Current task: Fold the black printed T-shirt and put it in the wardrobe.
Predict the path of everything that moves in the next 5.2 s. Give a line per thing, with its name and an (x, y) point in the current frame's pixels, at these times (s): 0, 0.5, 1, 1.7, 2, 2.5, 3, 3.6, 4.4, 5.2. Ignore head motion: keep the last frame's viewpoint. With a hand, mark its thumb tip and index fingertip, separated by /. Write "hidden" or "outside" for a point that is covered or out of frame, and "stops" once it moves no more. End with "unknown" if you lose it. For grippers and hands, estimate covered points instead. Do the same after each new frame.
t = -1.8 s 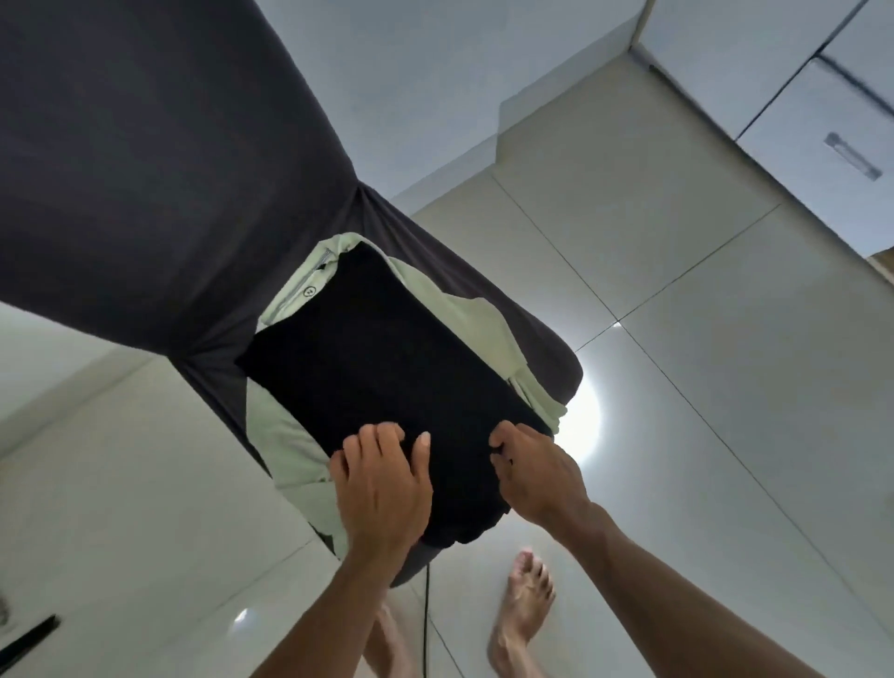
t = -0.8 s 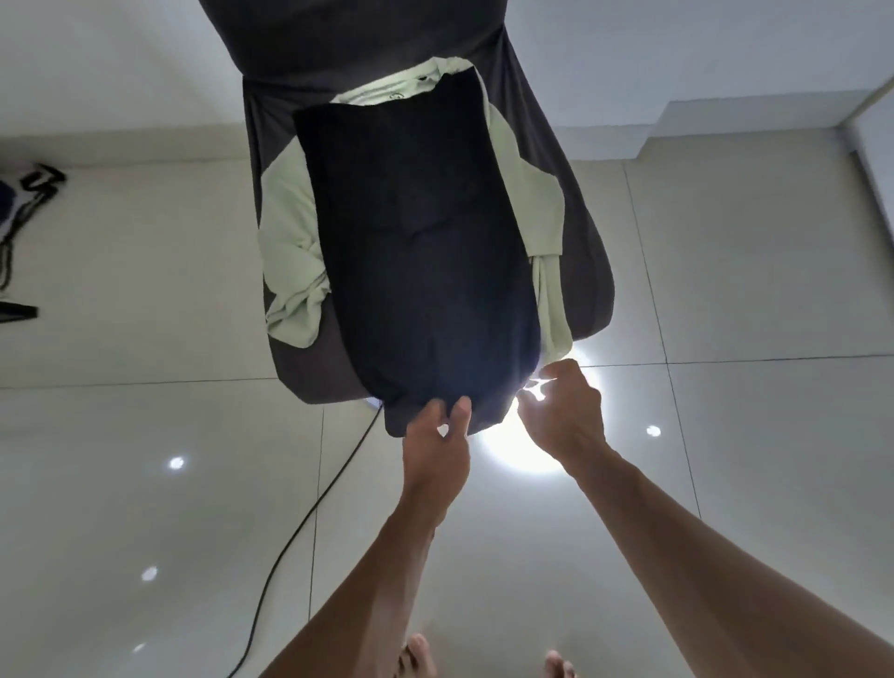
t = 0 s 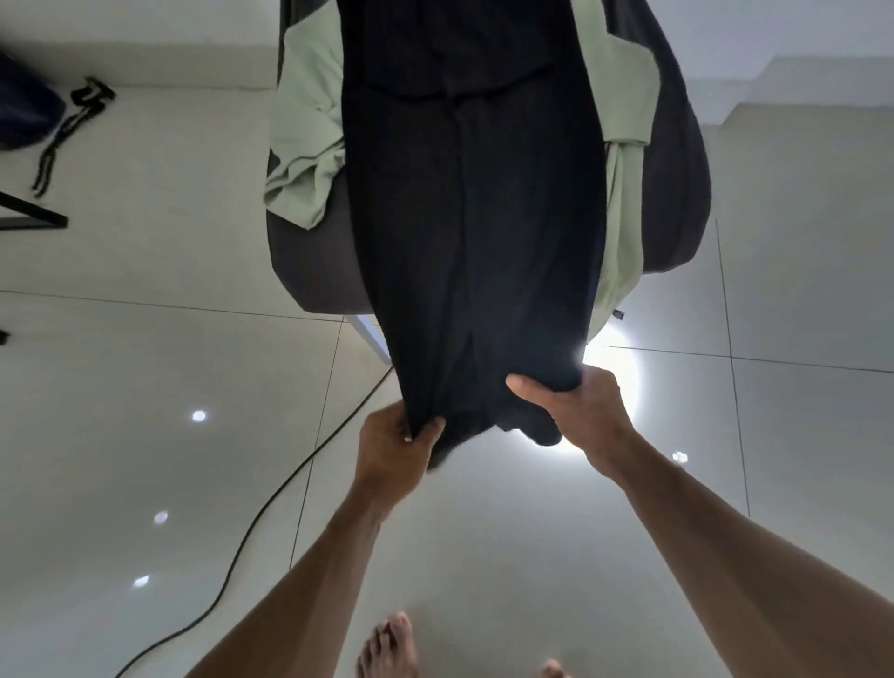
black printed T-shirt: (472, 203) (477, 244) (480, 295) (468, 40) (468, 128) (471, 139) (473, 169) (474, 186) (462, 112) (456, 93)
left hand: (441, 418)/(436, 426) (458, 436)/(450, 426) (458, 542)/(439, 519) outside outside outside outside outside (362, 163)/(346, 171) (577, 12)/(523, 75)
right hand: (512, 383)/(534, 387) (525, 437)/(535, 442) (570, 536)/(568, 507) outside outside outside outside outside (587, 135)/(622, 158) (567, 124)/(588, 126)

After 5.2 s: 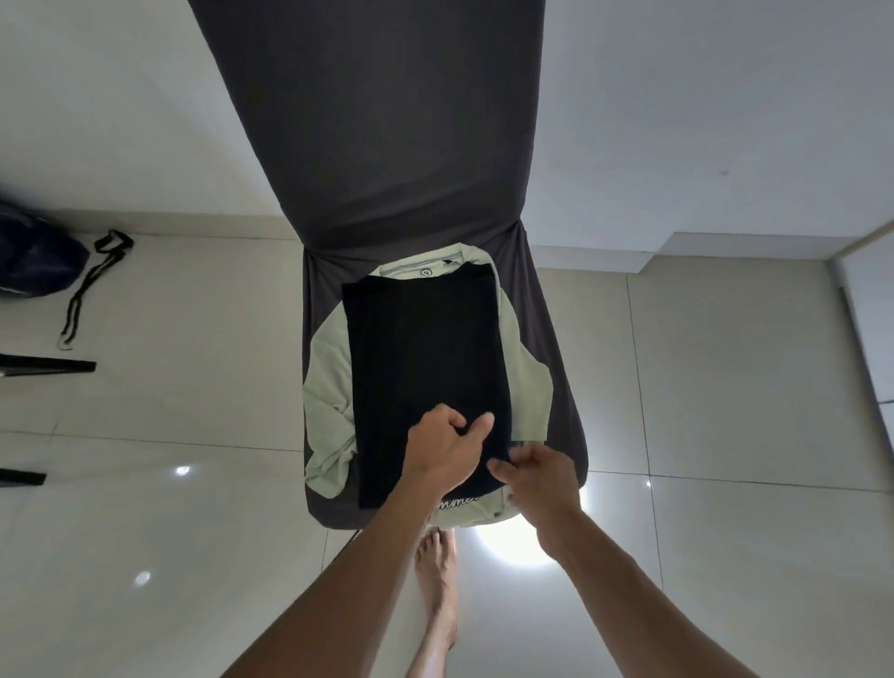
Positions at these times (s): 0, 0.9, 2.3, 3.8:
black printed T-shirt: (426, 380) (398, 368) (430, 382) (431, 391)
left hand: (490, 413)/(464, 425) (353, 293)/(361, 305) (363, 390)/(352, 405) (369, 469)/(355, 487)
right hand: (489, 467)/(500, 467) (419, 419)/(401, 447) (491, 383)/(506, 382) (501, 440)/(528, 437)

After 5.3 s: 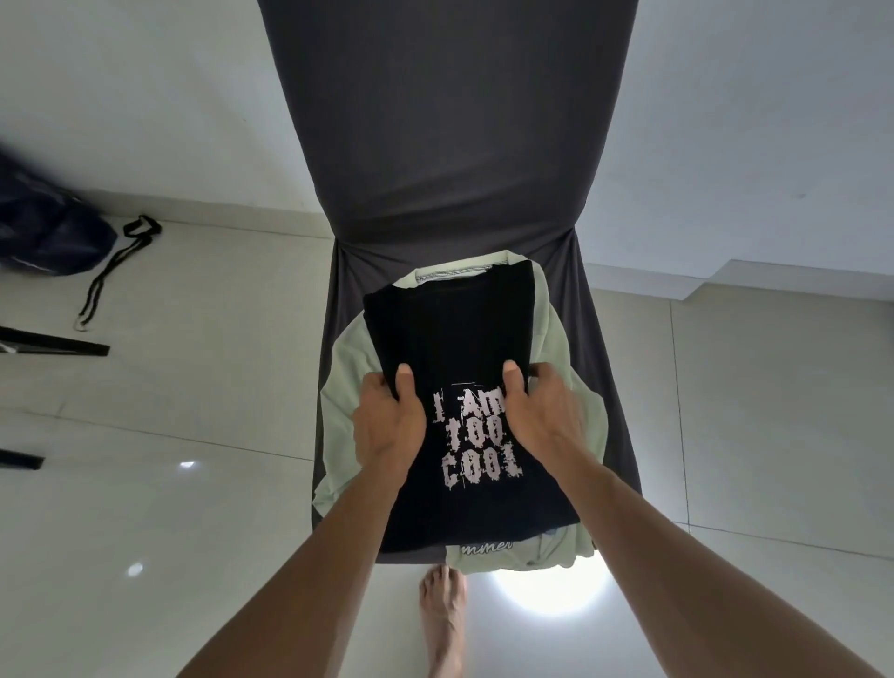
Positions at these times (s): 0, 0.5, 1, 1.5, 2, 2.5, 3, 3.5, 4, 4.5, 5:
black printed T-shirt: (465, 412) (504, 390) hidden hidden hidden hidden hidden hidden hidden hidden hidden
left hand: (403, 363)/(395, 376) (463, 315)/(457, 292) unknown
right hand: (512, 361)/(522, 378) (553, 330)/(533, 300) unknown

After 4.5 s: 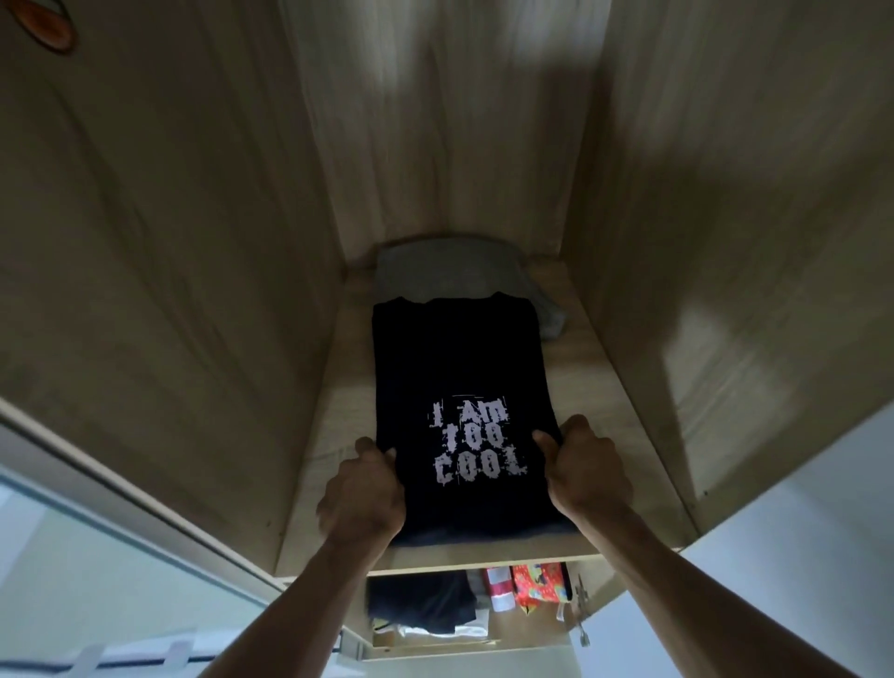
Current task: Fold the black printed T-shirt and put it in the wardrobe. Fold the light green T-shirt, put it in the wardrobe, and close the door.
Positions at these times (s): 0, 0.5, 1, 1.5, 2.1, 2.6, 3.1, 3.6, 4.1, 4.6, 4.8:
left hand: (391, 445)/(372, 457) (435, 453)/(431, 423) (422, 468)/(412, 433) unknown
right hand: (539, 426)/(565, 439) (489, 461)/(498, 413) (486, 484)/(495, 436) unknown

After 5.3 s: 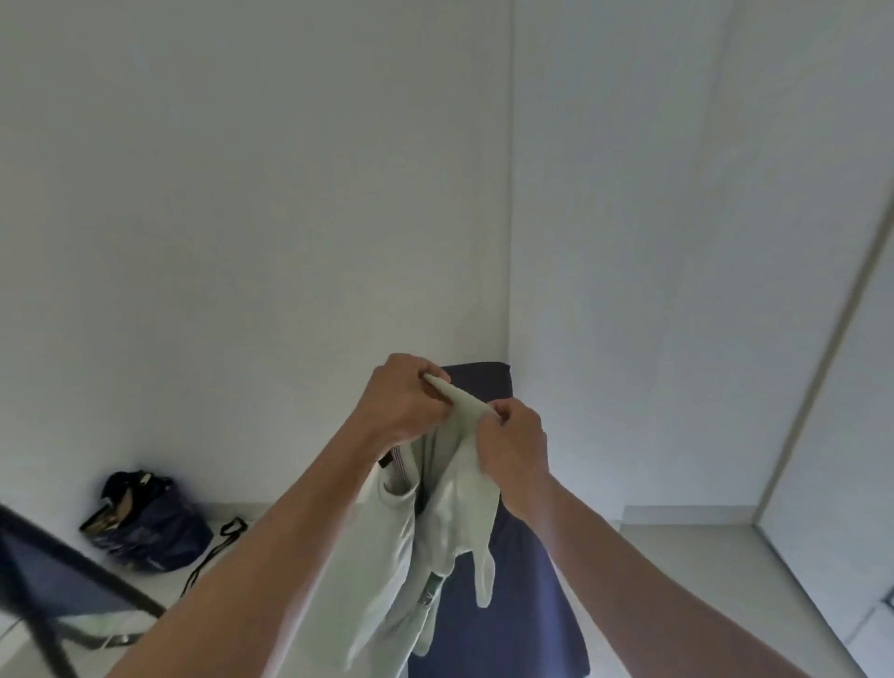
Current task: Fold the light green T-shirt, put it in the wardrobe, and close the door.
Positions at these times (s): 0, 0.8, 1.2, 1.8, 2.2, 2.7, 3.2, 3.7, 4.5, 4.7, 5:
light green T-shirt: (412, 538) (549, 532) (509, 466) (419, 492) (443, 604) outside outside (486, 640) (482, 602) stops
left hand: (445, 409)/(449, 400) (442, 492)/(444, 488) (327, 377)/(328, 386) (249, 368)/(242, 381) (229, 463)/(231, 470) outside outside (374, 581)/(379, 580) (396, 540)/(392, 541) (399, 545)/(392, 543) (449, 549)/(446, 538)
right hand: (493, 417)/(477, 413) (545, 277)/(565, 303) (614, 266)/(639, 295) (574, 328)/(596, 349) (603, 421)/(619, 437) (726, 631)/(723, 639) outside (575, 533)/(570, 537) (527, 512)/(525, 517) (524, 515)/(524, 515) (496, 542)/(503, 525)

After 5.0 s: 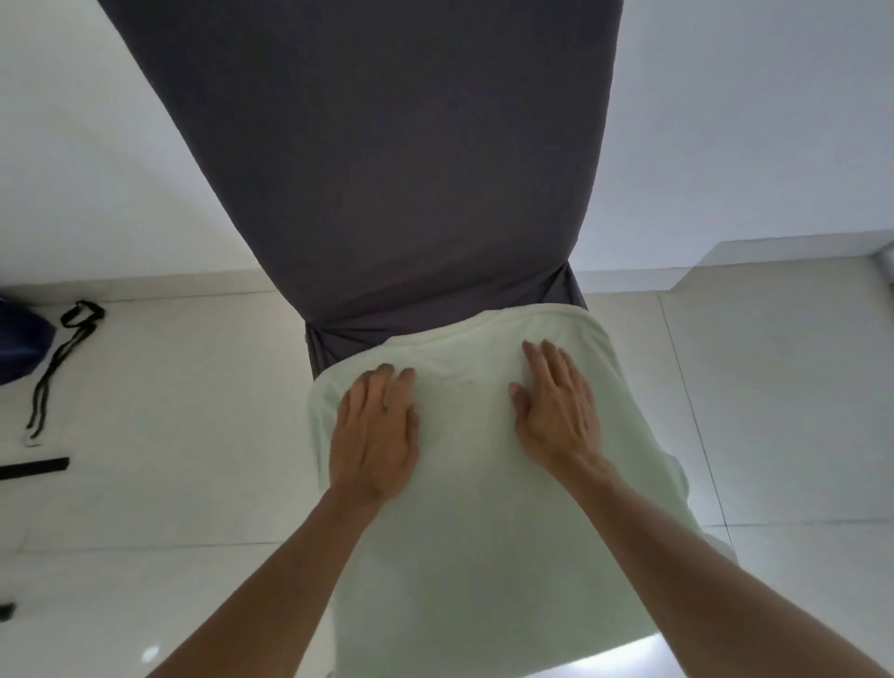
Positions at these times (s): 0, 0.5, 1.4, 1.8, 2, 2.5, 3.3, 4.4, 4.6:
light green T-shirt: (489, 496) (489, 496) (489, 496) (472, 469) (459, 481) (472, 501) (512, 484) stops
left hand: (409, 408)/(403, 376) (429, 484)/(429, 423) (308, 636)/(348, 603) (323, 627)/(362, 630) outside (301, 556)/(320, 559) (453, 423)/(474, 420) (490, 410)/(500, 362) (432, 407)/(462, 354)
right hand: (518, 383)/(533, 340) (523, 526)/(553, 478) outside outside outside outside outside (509, 450)/(510, 471) (514, 449)/(509, 473)

